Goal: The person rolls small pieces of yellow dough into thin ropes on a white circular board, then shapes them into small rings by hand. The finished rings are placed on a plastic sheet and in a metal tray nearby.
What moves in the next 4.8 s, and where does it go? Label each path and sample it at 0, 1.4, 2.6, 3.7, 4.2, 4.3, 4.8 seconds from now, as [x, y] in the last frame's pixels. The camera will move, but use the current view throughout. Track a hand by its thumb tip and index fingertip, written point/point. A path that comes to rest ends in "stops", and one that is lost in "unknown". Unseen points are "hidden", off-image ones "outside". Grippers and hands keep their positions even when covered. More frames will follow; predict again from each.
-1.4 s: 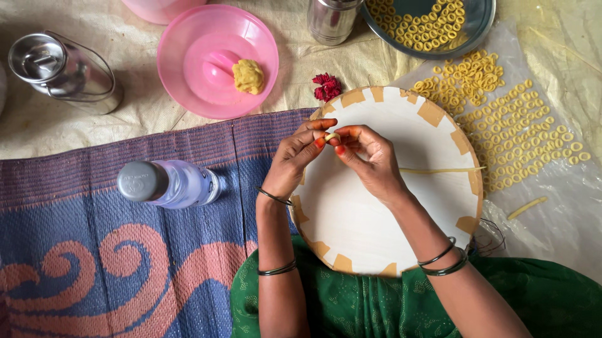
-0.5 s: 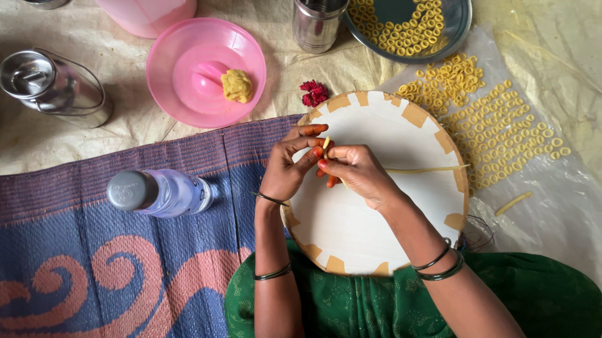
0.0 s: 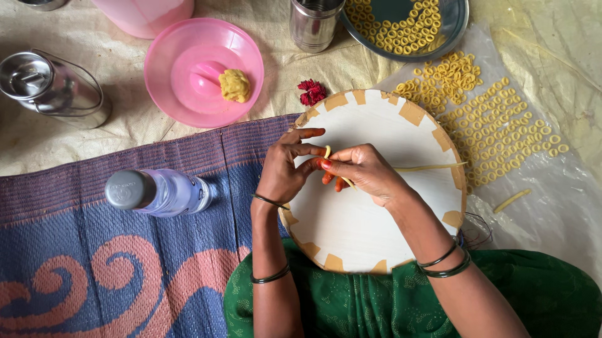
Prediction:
small yellow dough ring: [327, 152] [307, 140] [319, 138] stops
short curled yellow dough strand: hidden [350, 158] [357, 164] [352, 143] [358, 148] stops
left hand: [324, 165]/[327, 150] [304, 145]/[307, 139] [351, 164]/[353, 153] [348, 152]/[357, 147] [352, 161]/[357, 146] stops
right hand: [324, 164]/[322, 173] [349, 161]/[351, 145] [360, 185]/[360, 162] [362, 156]/[356, 153] [359, 163]/[350, 163] stops

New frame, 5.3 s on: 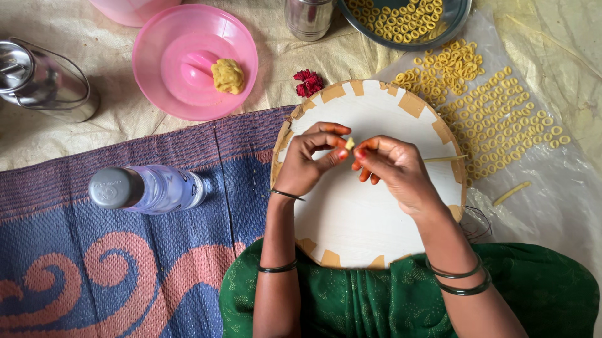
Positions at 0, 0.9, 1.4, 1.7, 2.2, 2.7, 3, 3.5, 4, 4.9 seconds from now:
short curled yellow dough strand: [350, 144] [320, 129] [346, 180] [404, 265] [413, 285] [420, 301] [422, 306] [414, 302] [387, 307] [388, 281]
left hand: [348, 153]/[352, 146] [307, 128]/[323, 124] [342, 187]/[349, 184] [393, 279]/[397, 270] [404, 285]/[406, 273] [419, 317]/[411, 300] [412, 313]/[407, 304] [415, 320]/[408, 304] [390, 327]/[384, 309] [398, 286]/[385, 261]
right hand: [362, 156]/[357, 156] [382, 158]/[382, 150] [383, 169]/[387, 155] [426, 270]/[408, 252] [426, 284]/[416, 271] [433, 306]/[423, 287] [435, 315]/[427, 299] [431, 310]/[420, 289] [401, 313]/[392, 292] [412, 287]/[404, 271]

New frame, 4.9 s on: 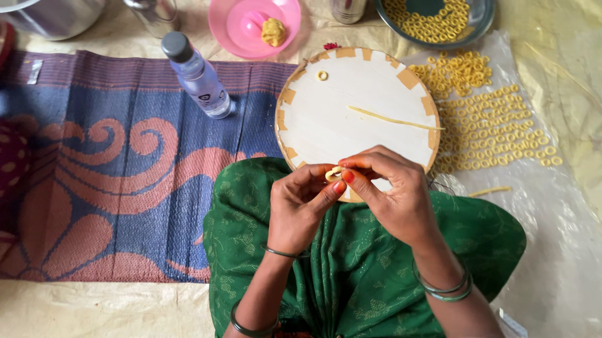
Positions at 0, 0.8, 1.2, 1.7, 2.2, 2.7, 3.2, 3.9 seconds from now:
short curled yellow dough strand: [334, 174] [360, 166] [370, 163] [374, 155] [378, 141] [373, 139] [368, 127] [370, 128]
left hand: [342, 185]/[340, 170] [359, 174]/[354, 173] [369, 171]/[363, 168] [381, 164]/[376, 163] [374, 147]/[375, 152] [369, 137]/[370, 134] [362, 131]/[360, 119] [368, 135]/[366, 123]
right hand: [347, 173]/[346, 162] [377, 157]/[371, 155] [385, 153]/[379, 148] [381, 155]/[378, 146] [390, 144]/[384, 136] [386, 143]/[383, 135] [374, 135]/[376, 122] [376, 130]/[384, 118]

